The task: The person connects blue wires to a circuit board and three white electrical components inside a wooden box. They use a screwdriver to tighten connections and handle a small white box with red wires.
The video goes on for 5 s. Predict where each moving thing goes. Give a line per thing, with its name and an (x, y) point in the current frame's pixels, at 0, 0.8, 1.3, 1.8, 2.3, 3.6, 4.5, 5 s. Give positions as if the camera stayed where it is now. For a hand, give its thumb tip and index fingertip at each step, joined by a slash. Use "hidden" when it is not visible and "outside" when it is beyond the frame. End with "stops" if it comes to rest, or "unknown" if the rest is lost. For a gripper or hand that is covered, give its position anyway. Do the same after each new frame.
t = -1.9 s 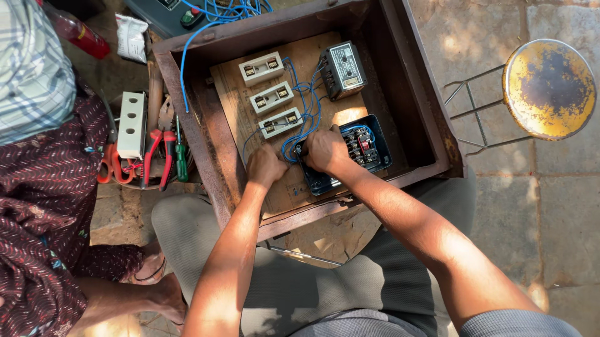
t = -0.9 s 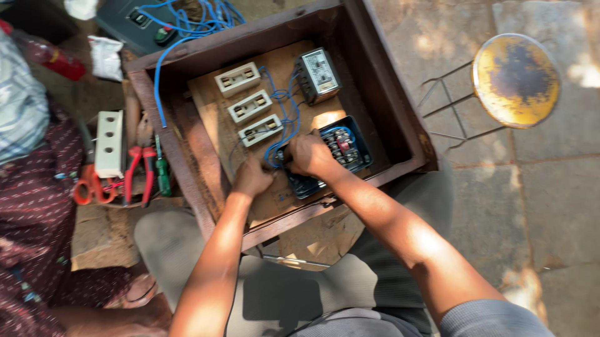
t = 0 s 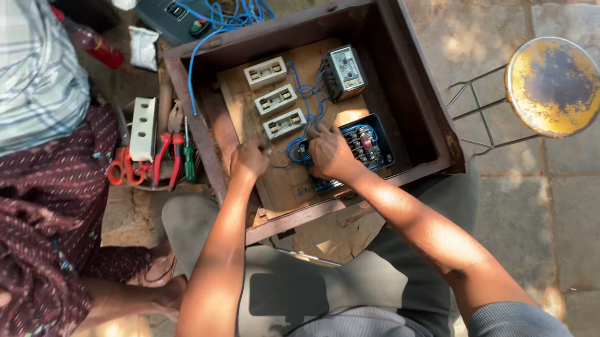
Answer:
bunch of blue connecting wires: (302, 139) (304, 134) (305, 133) (306, 133) (313, 127) (313, 128) (305, 132) (306, 134)
left hand: (270, 149)/(265, 148) (285, 145)/(280, 145) (280, 138)/(276, 128) (288, 146)/(286, 143) (303, 131)/(300, 129) (329, 192)/(330, 188) (334, 187)/(334, 186) (326, 197)/(329, 187)
right hand: (316, 172)/(320, 157) (335, 186)/(349, 172) (315, 166)/(316, 163) (349, 174)/(354, 169) (389, 182)/(399, 183) (348, 214)/(332, 188) (373, 166)/(377, 160) (368, 167)/(374, 163)

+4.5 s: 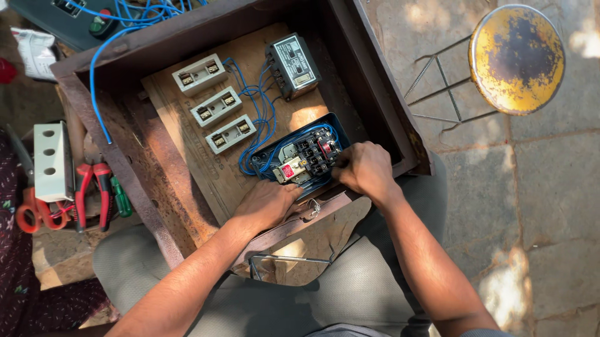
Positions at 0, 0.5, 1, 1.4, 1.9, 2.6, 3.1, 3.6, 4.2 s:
bunch of blue connecting wires: (257, 140) (260, 141) (266, 134) (264, 133) (259, 138) (258, 140) (261, 138) (263, 132) (265, 124)
left hand: (297, 198)/(297, 195) (290, 207)/(293, 196) (259, 148)/(249, 147) (250, 149)/(244, 159) (242, 154)/(242, 151) (249, 168)/(237, 173) (249, 161)/(240, 169) (262, 162)/(265, 165) (264, 159)/(273, 151)
right hand: (335, 172)/(340, 163) (331, 173)/(338, 166) (290, 125)/(275, 107) (281, 110)/(285, 113) (269, 124)/(277, 122) (293, 145)/(286, 135) (297, 157)/(280, 150) (294, 146)/(280, 147) (340, 128)/(334, 117)

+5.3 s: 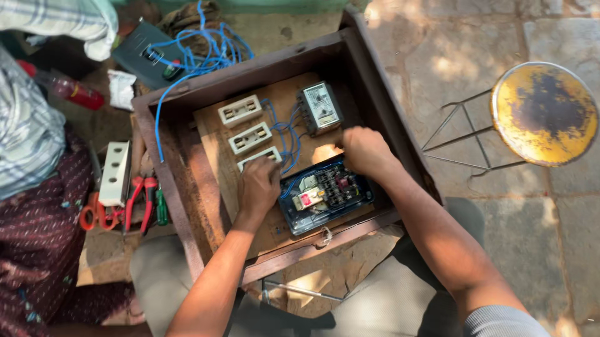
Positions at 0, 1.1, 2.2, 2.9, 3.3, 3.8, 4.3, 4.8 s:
left hand: (280, 173)/(279, 170) (275, 166)/(270, 169) (283, 122)/(278, 123) (282, 129)/(279, 129) (282, 128)/(278, 130) (284, 130)/(281, 124) stops
right hand: (350, 157)/(342, 151) (293, 132)/(297, 130) (283, 134)/(285, 128) (295, 138)/(296, 120) (296, 142)/(298, 126) (286, 130)/(289, 124) (295, 135)/(294, 126) (288, 129)/(289, 124)

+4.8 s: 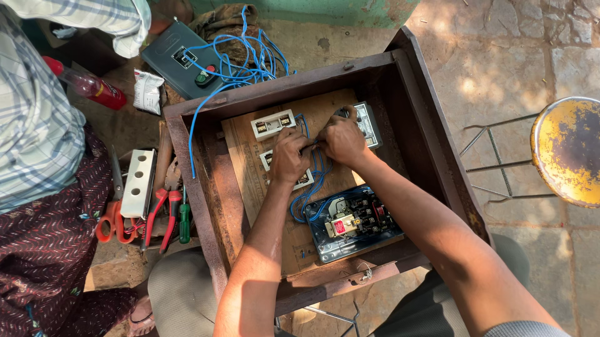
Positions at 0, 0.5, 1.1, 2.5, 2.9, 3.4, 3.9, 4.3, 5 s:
left hand: (312, 146)/(313, 141) (312, 145)/(315, 141) (316, 145)/(316, 144) (296, 205)/(302, 194) (297, 207)/(295, 204) (301, 208)/(296, 202) (301, 205)/(296, 201) stops
right hand: (319, 146)/(319, 140) (323, 152)/(324, 143) (321, 193)/(324, 186) (324, 187)/(326, 181) (324, 191)/(324, 184) (332, 164)/(337, 159) (322, 161)/(334, 158) (321, 177)/(328, 160) (334, 162)/(336, 173)

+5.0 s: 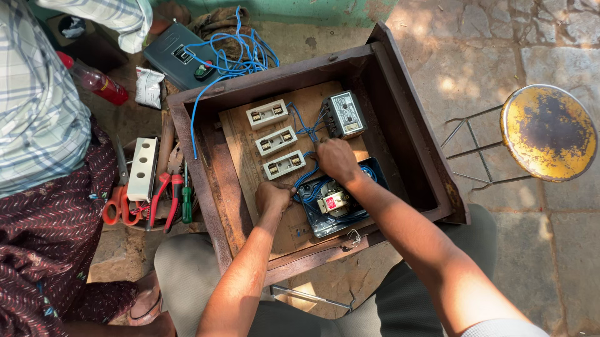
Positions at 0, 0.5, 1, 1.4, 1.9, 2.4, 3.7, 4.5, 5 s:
white Ajanta box with three holes and red wires: (142, 169) (142, 169) (142, 169) (142, 169) (142, 169) (142, 169) (142, 169) (123, 174) (293, 248)
left hand: (295, 189)/(291, 191) (294, 189)/(292, 188) (289, 185)/(286, 188) (260, 224)/(256, 219) (303, 232)/(301, 224) (325, 232)/(336, 221) (207, 245)/(188, 232) (130, 208)/(109, 206) (290, 282)/(300, 265)
right hand: (324, 149)/(326, 160) (314, 155)/(312, 155) (423, 179)/(425, 166) (435, 225)/(443, 211) (408, 211)/(411, 202) (378, 205)/(379, 200) (377, 200)/(382, 193) (383, 186)/(394, 193) (335, 306)/(333, 256)

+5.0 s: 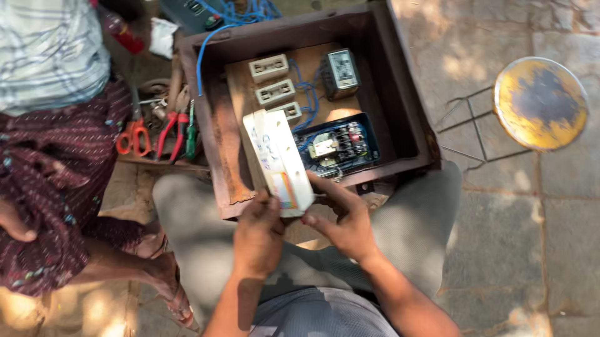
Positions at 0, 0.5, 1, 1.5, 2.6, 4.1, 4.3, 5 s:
white Ajanta box with three holes and red wires: (278, 163) (289, 197) (270, 204) (265, 233) (269, 250) (231, 244) (245, 236) (261, 216)
left hand: (275, 198)/(286, 188) (264, 188)/(303, 188) (245, 209)/(282, 193) (300, 267)/(270, 232) (306, 277)/(301, 257) (283, 256)/(268, 241) (294, 256)/(261, 237) (296, 252)/(272, 221)
right hand: (311, 217)/(314, 175) (337, 240)/(345, 232) (310, 249)/(312, 236) (309, 270)/(310, 261) (319, 287)/(321, 285) (324, 269)/(324, 250) (307, 259)/(313, 245) (301, 242)/(300, 227)

